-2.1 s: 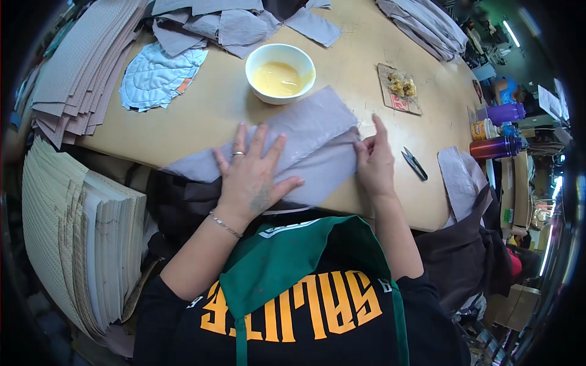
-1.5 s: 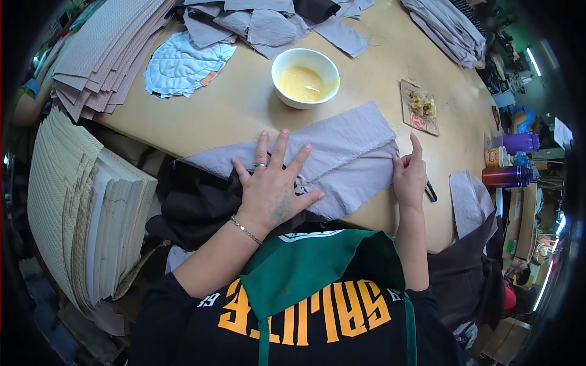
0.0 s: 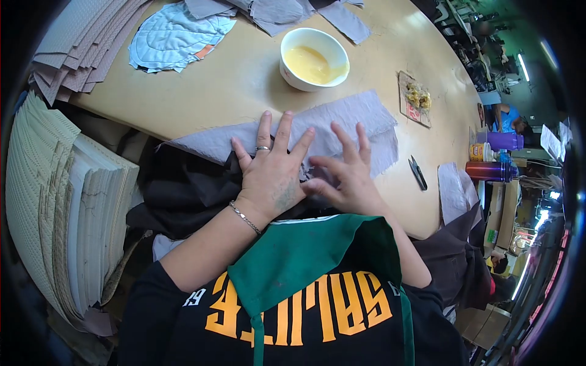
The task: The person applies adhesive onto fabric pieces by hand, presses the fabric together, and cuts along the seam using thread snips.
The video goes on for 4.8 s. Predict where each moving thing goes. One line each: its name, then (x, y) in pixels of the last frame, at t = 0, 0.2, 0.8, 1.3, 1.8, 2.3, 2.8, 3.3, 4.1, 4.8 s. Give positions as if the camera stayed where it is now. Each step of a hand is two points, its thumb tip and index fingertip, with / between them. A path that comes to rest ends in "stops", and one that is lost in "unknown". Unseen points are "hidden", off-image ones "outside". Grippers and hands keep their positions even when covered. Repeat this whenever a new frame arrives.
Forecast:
left hand: (315, 181)/(310, 135) (317, 181)/(309, 135) (318, 181)/(309, 133) (320, 184)/(308, 134) (320, 184)/(307, 134) (301, 192)/(306, 161) (302, 192)/(313, 156) (301, 192)/(313, 151) (301, 192)/(303, 150) (300, 193)/(295, 149)
right hand: (307, 186)/(314, 165) (322, 181)/(330, 159) (317, 184)/(331, 160) (365, 113)/(367, 92) (326, 61)/(355, 63) (324, 181)/(315, 168) (320, 185)/(311, 172) (322, 188)/(312, 176) (353, 166)/(344, 150) (298, 72)/(326, 71)

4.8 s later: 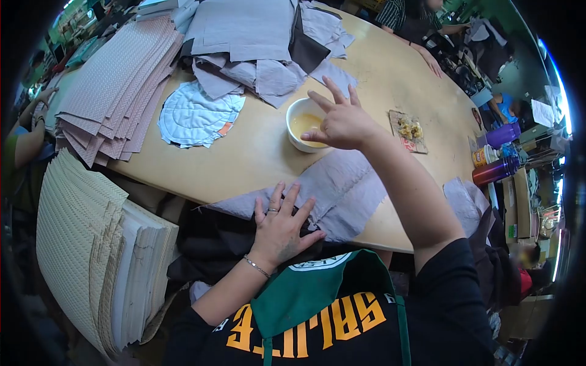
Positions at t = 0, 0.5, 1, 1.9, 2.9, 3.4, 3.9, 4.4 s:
left hand: (320, 236)/(311, 202) (340, 232)/(326, 188) (368, 192)/(358, 155) (362, 193)/(363, 161) (367, 196)/(363, 159) (367, 197)/(361, 161) (361, 200)/(354, 159) (360, 199)/(353, 158)
right hand: (302, 139)/(325, 131) (433, 140)/(414, 134) (379, 224)/(389, 187) (366, 191)/(369, 168) (316, 129)/(326, 126) (314, 125)/(329, 120) (401, 163)/(384, 162) (358, 198)/(355, 185)

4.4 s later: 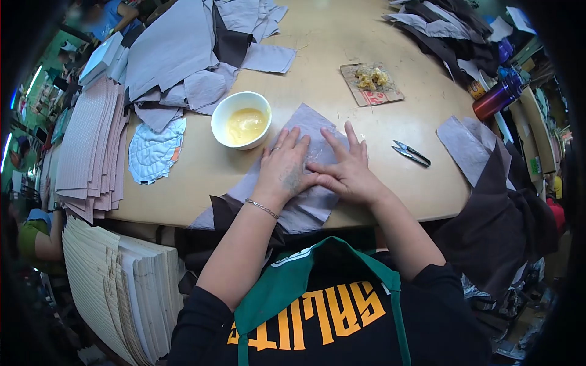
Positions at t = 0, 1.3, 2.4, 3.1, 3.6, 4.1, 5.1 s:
left hand: (324, 179)/(304, 136) (311, 200)/(286, 157) (301, 216)/(275, 178) (296, 218)/(275, 179) (285, 229)/(267, 190) (287, 228)/(267, 190) (282, 232)/(267, 189)
right hand: (317, 179)/(316, 164) (305, 192)/(311, 161) (308, 173)/(309, 163) (298, 210)/(303, 178) (284, 249)/(285, 211) (230, 135)/(249, 117) (282, 237)/(282, 203)

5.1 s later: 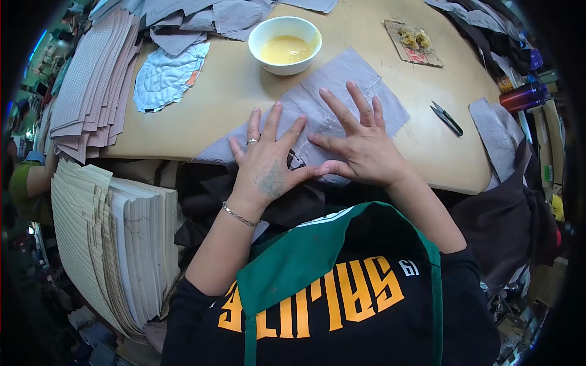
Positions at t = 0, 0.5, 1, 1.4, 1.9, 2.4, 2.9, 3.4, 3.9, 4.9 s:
left hand: (311, 174)/(301, 121) (308, 175)/(302, 120) (313, 176)/(300, 122) (302, 178)/(279, 123) (302, 175)/(280, 124) (304, 169)/(279, 120) (300, 175)/(281, 121) (295, 174)/(282, 120) (299, 176)/(281, 122) (301, 176)/(283, 122)
right hand: (317, 176)/(317, 138) (306, 194)/(308, 153) (365, 122)/(376, 87) (419, 56)/(433, 50) (409, 50)/(420, 55) (397, 48)/(429, 28) (319, 139)/(306, 111) (302, 165)/(295, 143) (326, 143)/(304, 121) (329, 150)/(299, 133)

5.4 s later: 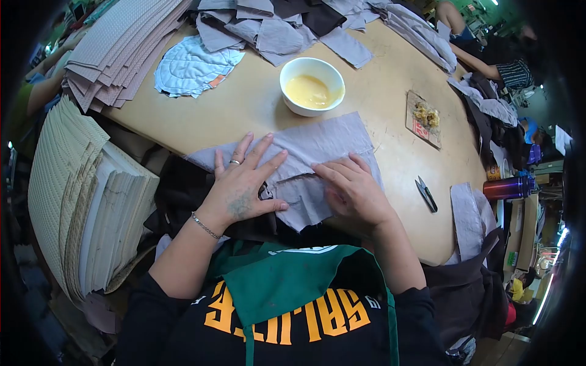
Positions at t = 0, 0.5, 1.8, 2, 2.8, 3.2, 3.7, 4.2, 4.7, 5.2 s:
lavender and dark brown sewn fabric piece: (307, 171) (307, 171) (307, 171) (307, 171) (307, 171) (307, 171) (319, 161) (334, 151) (337, 153) (364, 149)
white bowl of yellow adhesive: (311, 87) (311, 87) hidden hidden (430, 110) (440, 111) stops
cardboard square with dried glue lumps: (423, 119) (423, 119) (319, 75) (318, 74) (446, 102) stops
right hand: (332, 193)/(313, 169) (421, 119)/(444, 105) (323, 88)/(319, 97) (312, 86)/(298, 93) (444, 105)/(436, 104) (394, 158)/(420, 142) (390, 140)/(413, 108) (398, 130)/(418, 110) (398, 131)/(417, 113) (406, 138)/(426, 122)

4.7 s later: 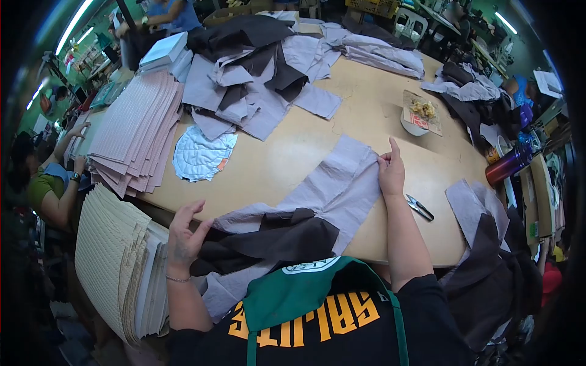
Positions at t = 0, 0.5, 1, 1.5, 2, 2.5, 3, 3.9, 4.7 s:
lavender and dark brown sewn fabric piece: (325, 199) (344, 189) stops
left hand: (212, 222)/(204, 204) (306, 234)/(299, 209) (341, 163)/(348, 149) (341, 165)/(348, 149) unknown
right hand: (379, 161)/(390, 139) (385, 165)/(398, 145) (357, 189)/(348, 179) (362, 198)/(349, 190) (367, 177)/(355, 167) (380, 176)/(372, 158) (440, 170)/(407, 152) (281, 205)/(303, 142) (290, 217)/(310, 152)

